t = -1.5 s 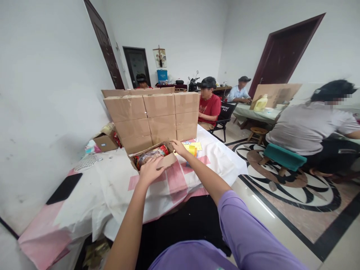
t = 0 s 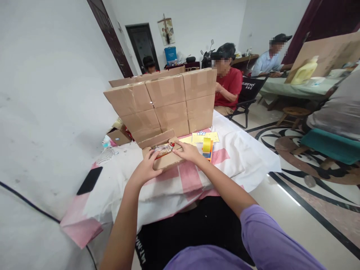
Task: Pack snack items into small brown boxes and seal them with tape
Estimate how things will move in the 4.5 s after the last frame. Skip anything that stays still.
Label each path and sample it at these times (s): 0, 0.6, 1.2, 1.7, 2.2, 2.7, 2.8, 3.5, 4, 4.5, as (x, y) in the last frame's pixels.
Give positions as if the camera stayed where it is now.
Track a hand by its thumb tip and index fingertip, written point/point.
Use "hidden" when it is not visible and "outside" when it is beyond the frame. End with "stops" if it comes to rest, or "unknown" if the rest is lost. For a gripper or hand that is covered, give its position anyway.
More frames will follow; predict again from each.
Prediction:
left hand: (162, 170)/(160, 152) (156, 150)/(147, 137) (177, 154)/(169, 143) (177, 154)/(172, 144) (177, 154)/(171, 142) (177, 155)/(173, 144) (177, 155)/(174, 145) (154, 142)/(155, 145) (150, 151)/(151, 151) (120, 145)/(116, 147)
right hand: (172, 151)/(174, 142) (173, 142)/(173, 134) (188, 149)/(189, 145) (208, 144)/(207, 146) (206, 146)/(205, 147) (200, 141)/(202, 137) (189, 141)/(190, 135) (181, 145)/(177, 139) stops

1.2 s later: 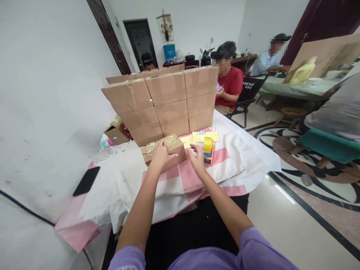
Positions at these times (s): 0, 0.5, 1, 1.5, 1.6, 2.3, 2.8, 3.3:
left hand: (178, 153)/(169, 142) (177, 152)/(173, 142) (178, 153)/(171, 141) (177, 154)/(174, 142) (178, 154)/(175, 143) (154, 140)/(155, 144) (150, 150)/(151, 150) (118, 143)/(115, 145)
right hand: (189, 148)/(189, 144) (209, 143)/(208, 145) (207, 145)/(206, 146) (202, 140)/(204, 136) (191, 140)/(191, 134) (182, 144)/(178, 138) stops

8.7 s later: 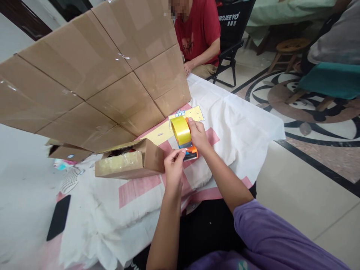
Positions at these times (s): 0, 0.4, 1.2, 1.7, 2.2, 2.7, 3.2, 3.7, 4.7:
orange and blue tape dispenser with yellow roll: (184, 137) (185, 135) (189, 134) (186, 130) (191, 126) (196, 121) (186, 135) (192, 136) (194, 136)
strip of clear tape: hidden (190, 159) (195, 170) (190, 169) (182, 167) (162, 183) (149, 177) (135, 175) (138, 175)
left hand: (185, 150)/(187, 150) (188, 155)/(190, 161) (196, 183)/(200, 188) (194, 182)/(193, 184) (179, 185)/(180, 187) (157, 183)/(158, 186) (149, 179)/(149, 181) (133, 178)/(133, 183) (142, 182)/(144, 186)
right hand: (188, 116)/(191, 131) (190, 116)/(194, 130) (194, 109)/(194, 125) (183, 117)/(182, 119) unknown

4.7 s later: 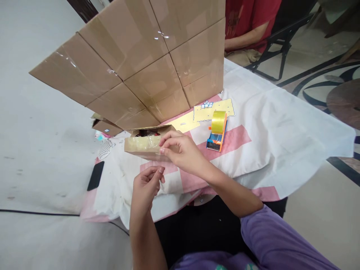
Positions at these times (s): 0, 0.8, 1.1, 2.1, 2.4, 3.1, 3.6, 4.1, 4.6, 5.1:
small brown cardboard box: (149, 143) (157, 143) (154, 144) (155, 148) (154, 151) stops
strip of clear tape: (161, 159) (178, 124) (161, 137) (149, 149) (151, 150) (148, 144) (139, 156) (146, 149) (162, 136) (162, 135)
left hand: (164, 167)/(164, 170) (152, 137)/(155, 128) (162, 145)/(162, 135) (174, 147)/(159, 132) (175, 149)/(160, 132) (175, 151)/(151, 131) (174, 152)/(150, 131) (173, 150)/(149, 129) (174, 151)/(164, 132) (173, 150)/(165, 133)
right hand: (159, 149)/(162, 157) (175, 136)/(168, 114) (165, 139)/(155, 140) (142, 147)/(151, 151) (141, 116)/(142, 132) (138, 112)/(141, 131) (126, 136)/(141, 148) (130, 120)/(144, 137) (149, 119)/(158, 125) (152, 130)/(157, 128)

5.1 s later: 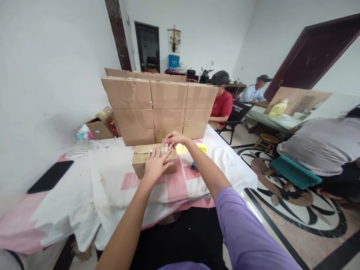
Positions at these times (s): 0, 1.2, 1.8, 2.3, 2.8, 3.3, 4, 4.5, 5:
small brown cardboard box: (155, 160) (156, 160) (155, 160) (156, 160) (157, 155) (156, 155) (159, 155) (160, 155) (162, 155)
small white label with blue border: hidden hidden hidden hidden hidden (190, 142) (185, 143) (181, 154) (178, 157)
left hand: (171, 163)/(170, 149) (171, 162)/(170, 151) (165, 160)/(171, 153) (166, 163)/(171, 157) stops
right hand: (162, 144)/(165, 144) (163, 136)/(164, 128) unknown

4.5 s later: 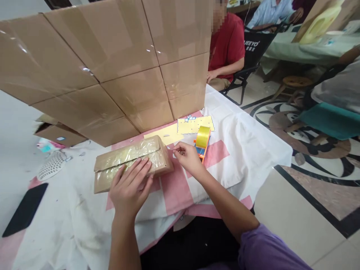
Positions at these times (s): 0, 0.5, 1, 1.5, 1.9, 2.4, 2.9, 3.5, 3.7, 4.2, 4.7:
small brown cardboard box: (133, 164) (136, 163) (136, 163) (135, 163) (136, 160) (137, 160) (139, 161) (140, 160) (140, 160) (151, 160) (200, 111)
small white label with blue border: (170, 149) (168, 152) (168, 152) (167, 153) (167, 151) (168, 150) (168, 152) (168, 153) (168, 152) (169, 160) (219, 120)
left hand: (149, 174)/(153, 162) (149, 174)/(153, 161) (149, 174)/(153, 162) (149, 175)/(153, 162) (152, 172)/(153, 161) (151, 170)/(153, 159) (151, 172)/(154, 161) (151, 170)/(154, 159) (150, 170)/(153, 158) (148, 176)/(148, 160) (211, 106)/(198, 56)
right hand: (174, 151)/(173, 153) (170, 157)/(166, 157) (171, 157)/(166, 158) (169, 160)/(163, 155) (169, 163)/(161, 163) (171, 162)/(162, 155) (170, 163)/(162, 149) (173, 165)/(162, 160) (174, 166)/(163, 157) (202, 134)/(197, 128) (248, 125)/(248, 123)

